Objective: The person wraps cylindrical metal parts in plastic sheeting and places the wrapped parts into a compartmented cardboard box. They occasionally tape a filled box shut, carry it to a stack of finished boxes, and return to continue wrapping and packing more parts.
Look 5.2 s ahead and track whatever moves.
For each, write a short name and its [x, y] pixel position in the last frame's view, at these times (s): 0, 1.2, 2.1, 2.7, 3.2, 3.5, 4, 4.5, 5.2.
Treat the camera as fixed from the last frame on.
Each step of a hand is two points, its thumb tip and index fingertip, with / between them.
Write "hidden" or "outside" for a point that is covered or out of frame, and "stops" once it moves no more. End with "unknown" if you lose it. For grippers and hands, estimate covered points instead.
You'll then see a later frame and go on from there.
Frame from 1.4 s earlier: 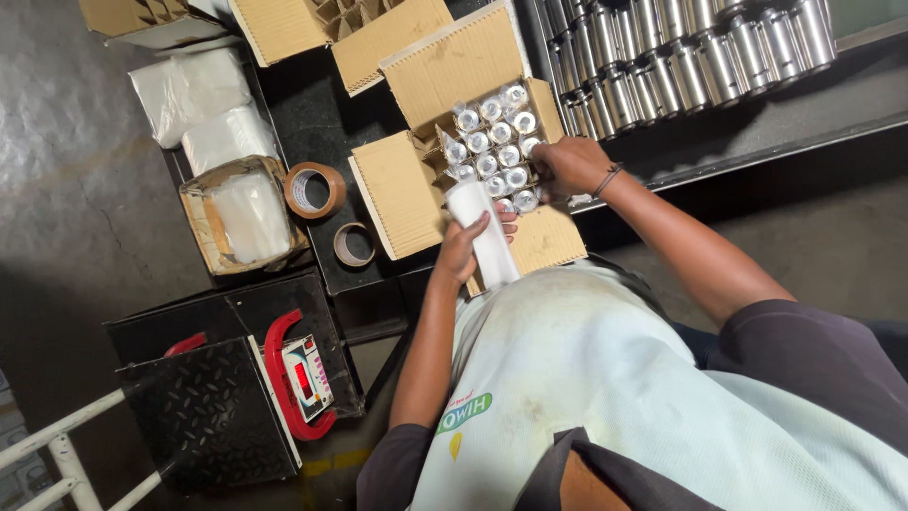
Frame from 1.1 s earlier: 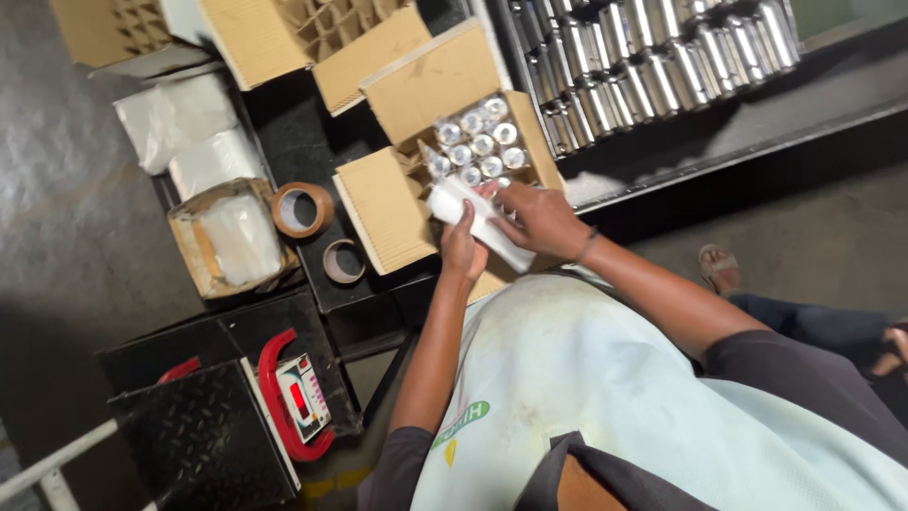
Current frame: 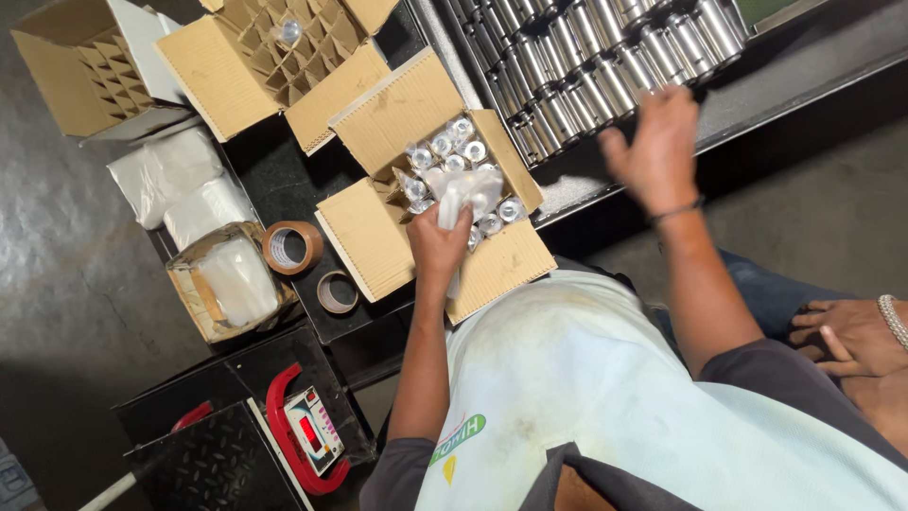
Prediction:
bundle of plastic bags: [457, 206] [462, 268] [473, 221] [450, 214] [501, 223] [438, 274] [422, 305] [429, 253] [414, 238]
shiny metal cylinder: hidden hidden hidden [644, 75] [490, 201] [486, 246] [425, 235] hidden hidden
left hand: [470, 206]/[463, 207] [461, 240]/[465, 234] [495, 223]/[485, 212] [457, 217]/[451, 214] [500, 229]/[495, 203] [424, 241]/[429, 240] [417, 287]/[421, 275] [440, 221]/[446, 214] [429, 230]/[424, 232]
right hand: [609, 133]/[641, 93] [508, 186]/[515, 155] [520, 218]/[508, 188] [595, 135]/[635, 89] [532, 218]/[526, 196] [482, 228]/[472, 221] [422, 234]/[416, 234] [483, 194]/[485, 203] [522, 207]/[482, 197]

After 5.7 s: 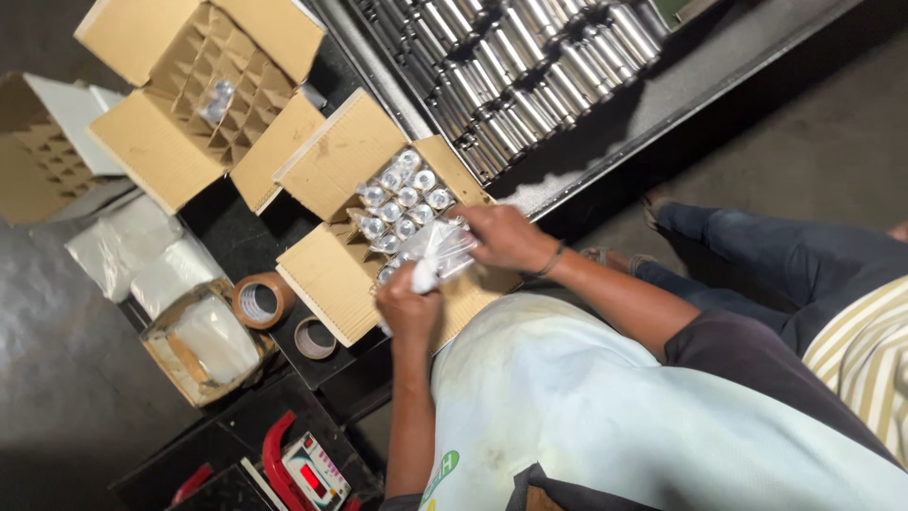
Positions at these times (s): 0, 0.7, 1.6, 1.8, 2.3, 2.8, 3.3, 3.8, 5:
bundle of plastic bags: [423, 277] [416, 249] [415, 331] [411, 329] [416, 257] [429, 234] [401, 254] [422, 265] [409, 295]
shiny metal cylinder: hidden [484, 224] [391, 238] [387, 243] hidden hidden hidden hidden hidden
shiny metal cylinder: hidden hidden hidden hidden hidden hidden [501, 130] [424, 247] [363, 241]
left hand: [437, 267]/[426, 263] [428, 240]/[418, 239] [393, 305]/[396, 301] [397, 308]/[402, 298] [413, 234]/[416, 225] [449, 235]/[446, 238] [411, 248]/[408, 260] [416, 235]/[417, 228] [393, 279]/[392, 263]
right hand: [465, 250]/[448, 217] [508, 204]/[487, 225] [401, 253]/[390, 248] [402, 242]/[377, 242] [451, 216]/[455, 213] [483, 234]/[479, 199] [508, 149]/[528, 147] [447, 228]/[438, 214] [397, 267]/[398, 243]

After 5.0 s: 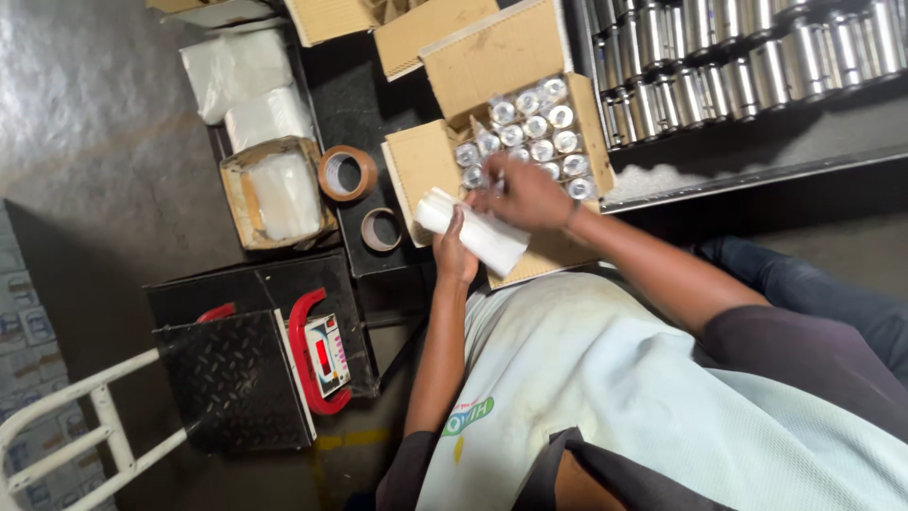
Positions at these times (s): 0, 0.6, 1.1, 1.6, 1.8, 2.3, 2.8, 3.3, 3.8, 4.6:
bundle of plastic bags: [472, 233] [515, 189] [509, 182] [516, 187] [513, 184] [477, 227] [482, 231] [538, 209] [522, 176] [460, 255]
shiny metal cylinder: hidden hidden [612, 141] [616, 136] [598, 166] [536, 188] [468, 132] [468, 132] [468, 132] hidden
shiny metal cylinder: hidden hidden hidden hidden hidden hidden hidden hidden [703, 102] [488, 125]
left hand: [466, 211]/[469, 196] [530, 194]/[521, 190] [523, 179]/[511, 179] [533, 183]/[518, 188] [529, 178]/[516, 186] [465, 186]/[472, 189] [482, 207]/[487, 195] [569, 195]/[557, 200] [540, 175]/[533, 177] [465, 221]/[469, 224]
right hand: [479, 199]/[491, 177] [586, 187]/[594, 145] [627, 137]/[643, 137] [603, 146]/[612, 163] [612, 172]/[604, 191] [542, 194]/[542, 178] [509, 189]/[510, 179] [562, 205]/[562, 160] [711, 122]/[707, 138] [483, 134]/[479, 123]

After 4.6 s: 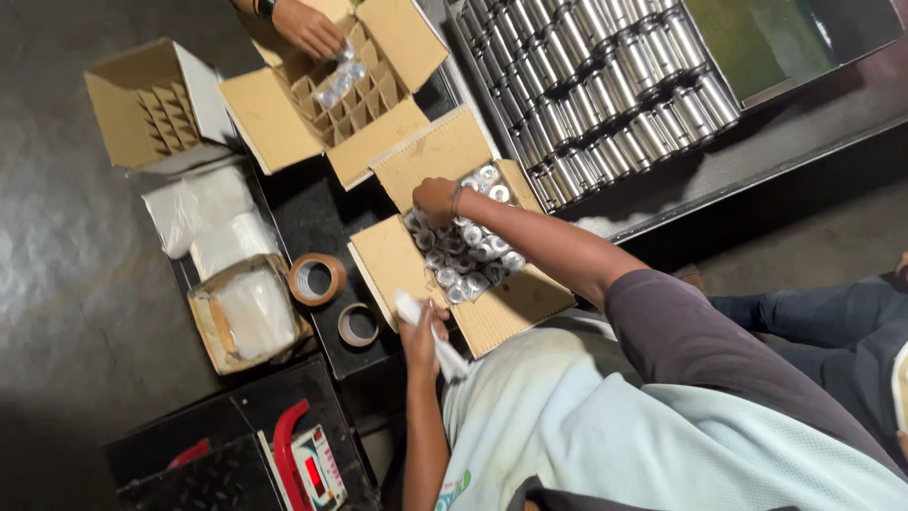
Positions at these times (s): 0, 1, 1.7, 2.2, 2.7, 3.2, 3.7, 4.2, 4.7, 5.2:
white cardboard box with dividers: [465, 238] [468, 234] [466, 287] [456, 292] [474, 276] [477, 291] [471, 287] [475, 274] [480, 280] [472, 286]
bundle of plastic bags: [431, 335] [435, 335] [361, 287] [380, 283] [399, 279] [419, 276] [448, 325] stops
thin brown tape roll: [359, 325] [359, 325] [359, 325] [359, 325] [359, 325] [359, 325] [359, 325] [345, 332] [470, 282] [477, 281]
left hand: [430, 302]/[434, 304] [443, 294]/[439, 286] [403, 300]/[343, 271] [414, 279]/[370, 248] [430, 264]/[408, 232] [429, 272]/[422, 241] [470, 295]/[455, 266] [498, 300]/[484, 275] [493, 302]/[489, 302] [505, 299]/[478, 279]
right hand: [430, 221]/[424, 213] [539, 268]/[532, 269] [504, 247]/[477, 226] [456, 311]/[462, 281] [448, 310]/[456, 275] [502, 298]/[534, 257] [507, 309]/[493, 259] [373, 350]/[372, 338] [503, 285]/[506, 250] [470, 223]/[466, 216]

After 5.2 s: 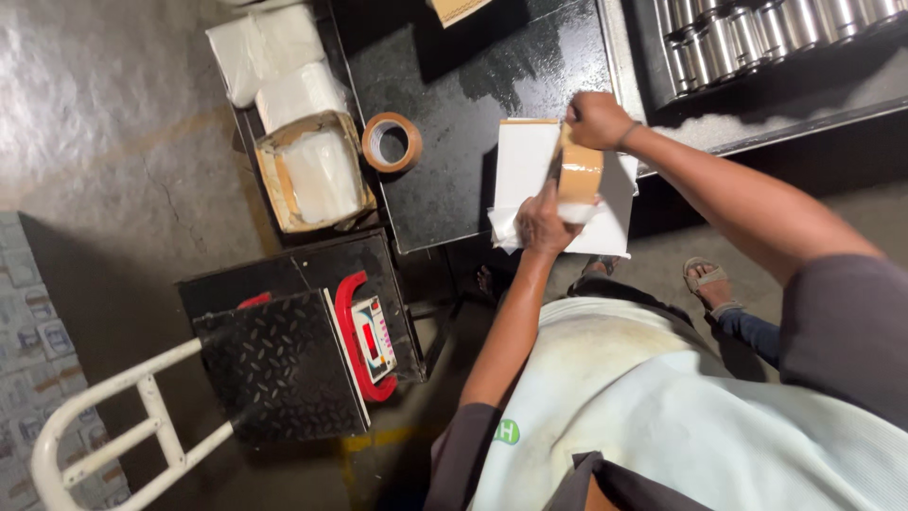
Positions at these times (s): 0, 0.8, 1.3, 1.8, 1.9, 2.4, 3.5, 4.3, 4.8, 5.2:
white cardboard box with dividers: [562, 187] [556, 192] [564, 178] [564, 178] [564, 178] [581, 177] [270, 360] [260, 372] [523, 400] outside
bundle of plastic bags: [518, 224] [539, 289] [527, 276] [463, 274] [450, 290] [506, 274] [365, 393] [300, 405] [563, 356] [874, 292]
thin brown tape roll: [579, 177] [543, 288] [547, 277] [544, 263] [539, 260] [423, 179] [423, 179] [423, 179] hidden hidden
left hand: [595, 207]/[567, 181] [568, 274]/[545, 268] [562, 256]/[546, 254] [482, 271]/[473, 273] [467, 286]/[461, 291] [499, 234]/[502, 233] [367, 385]/[374, 385] [281, 395]/[298, 392] [543, 356]/[546, 338] [863, 313]/[835, 306]
right hand: [570, 114]/[566, 106] [496, 149]/[523, 121] [541, 275]/[544, 273] [528, 239]/[536, 243] [515, 252]/[525, 245] [485, 194]/[475, 170] [235, 251]/[255, 263] [213, 270]/[229, 287] [414, 394]/[427, 397] [817, 462]/[828, 451]

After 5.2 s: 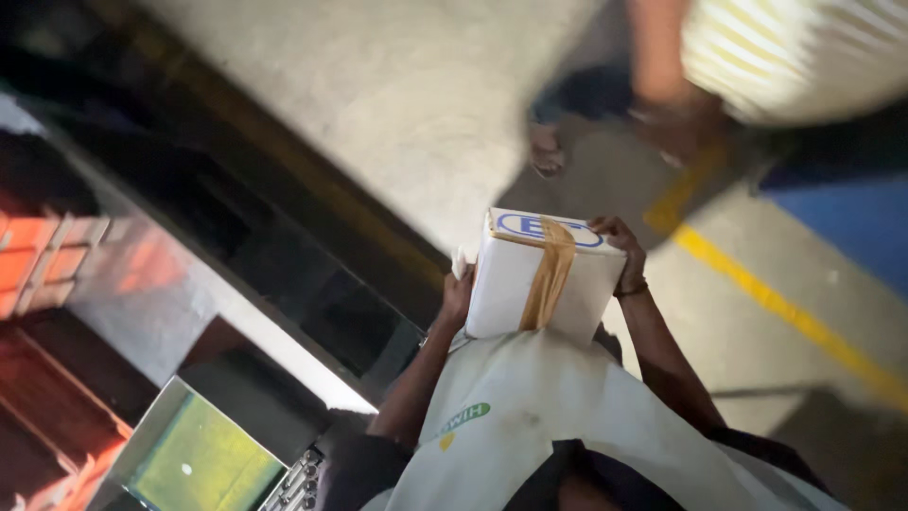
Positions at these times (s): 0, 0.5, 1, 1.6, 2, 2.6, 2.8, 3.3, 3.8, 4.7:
white cardboard box with dividers: [543, 277] outside outside outside outside hidden hidden hidden hidden hidden
bundle of plastic bags: [460, 265] [395, 98] outside outside outside outside outside [579, 55] [650, 255] outside
left hand: [478, 260]/[484, 274] [403, 81]/[420, 92] outside outside outside outside outside [562, 60]/[561, 53] [635, 290]/[637, 283] outside
right hand: [616, 238]/[599, 229] outside outside outside outside outside outside [417, 240]/[415, 236] outside [483, 481]/[460, 500]

